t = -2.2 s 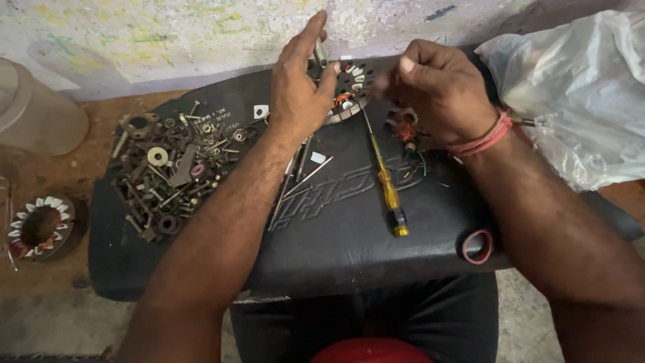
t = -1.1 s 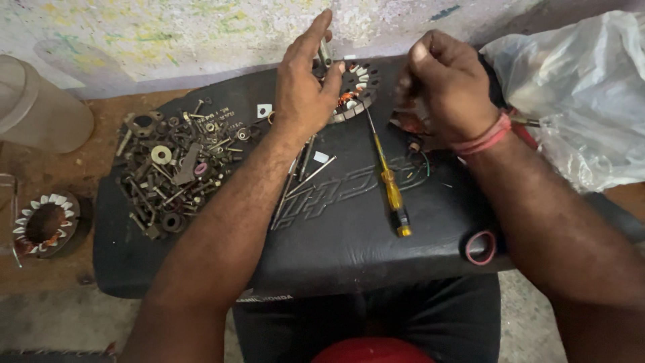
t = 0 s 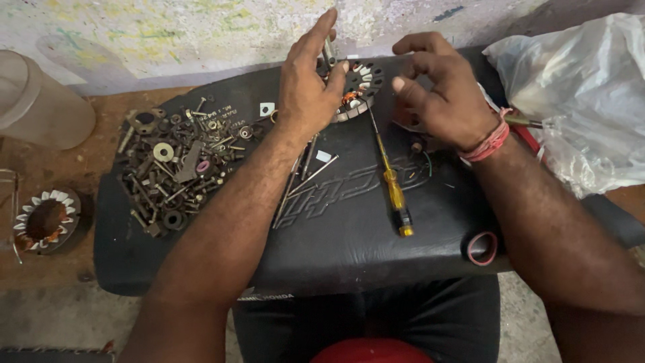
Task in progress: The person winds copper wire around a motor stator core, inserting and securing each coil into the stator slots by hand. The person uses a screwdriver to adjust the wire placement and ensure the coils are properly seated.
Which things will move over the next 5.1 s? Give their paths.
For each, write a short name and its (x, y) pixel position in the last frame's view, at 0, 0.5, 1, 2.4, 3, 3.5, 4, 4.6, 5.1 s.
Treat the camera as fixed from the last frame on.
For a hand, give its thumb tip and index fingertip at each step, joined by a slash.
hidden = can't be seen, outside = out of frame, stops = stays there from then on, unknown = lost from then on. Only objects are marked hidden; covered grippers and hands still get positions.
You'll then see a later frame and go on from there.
copper wire bundle: (405, 114) (404, 110) (399, 139) hidden (406, 122) (406, 116) (406, 110) (406, 119) (406, 127)
right hand: (396, 86)/(404, 85) (402, 81)/(422, 75) (405, 92)/(406, 96) (382, 153)/(391, 149) (408, 65)/(415, 79) (381, 147)/(380, 133) (416, 66)/(404, 74) (381, 146)/(385, 137) (401, 74)/(407, 82)

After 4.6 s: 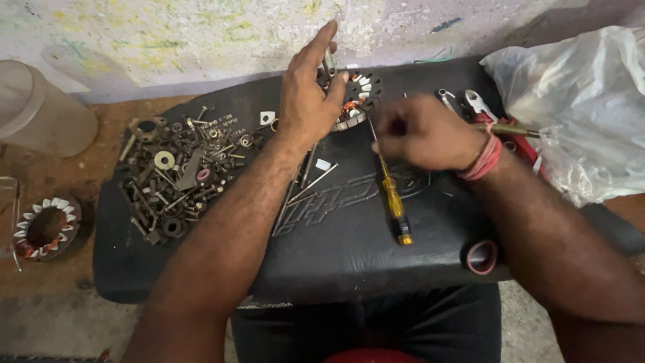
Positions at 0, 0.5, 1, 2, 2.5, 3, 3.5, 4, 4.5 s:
copper wire bundle: (405, 125) (405, 133) (401, 144) (395, 163) (404, 105) (403, 127) (403, 146) (419, 137) (410, 125)
right hand: (380, 151)/(385, 143) (400, 82)/(406, 89) (374, 142)/(382, 134) (380, 146)/(383, 127) (414, 71)/(410, 75) (381, 131)/(386, 113) (380, 109)/(394, 107) (393, 95)/(395, 94) (410, 63)/(414, 71)

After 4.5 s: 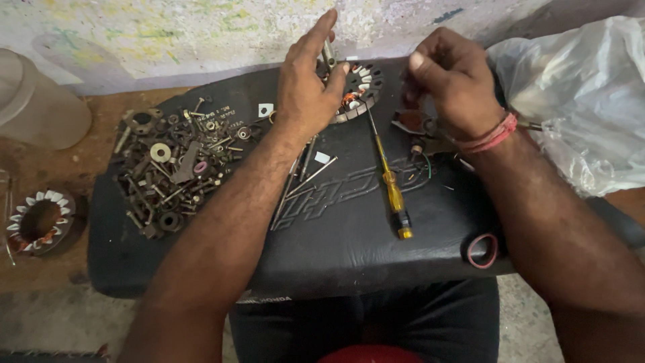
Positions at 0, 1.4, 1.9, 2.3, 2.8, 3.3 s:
copper wire bundle: (410, 119) (408, 107) (404, 125) (400, 144) (407, 150) (408, 149)
left hand: (343, 68)/(330, 10) (340, 68)/(325, 8) (384, 100)/(373, 34) (402, 125)/(413, 55) (402, 122)/(417, 77) (404, 122)/(400, 89)
right hand: (411, 55)/(415, 64) (410, 130)/(411, 127) (404, 107)/(399, 105) (406, 111)/(397, 111) (408, 134)/(385, 120) (416, 135)/(385, 108)

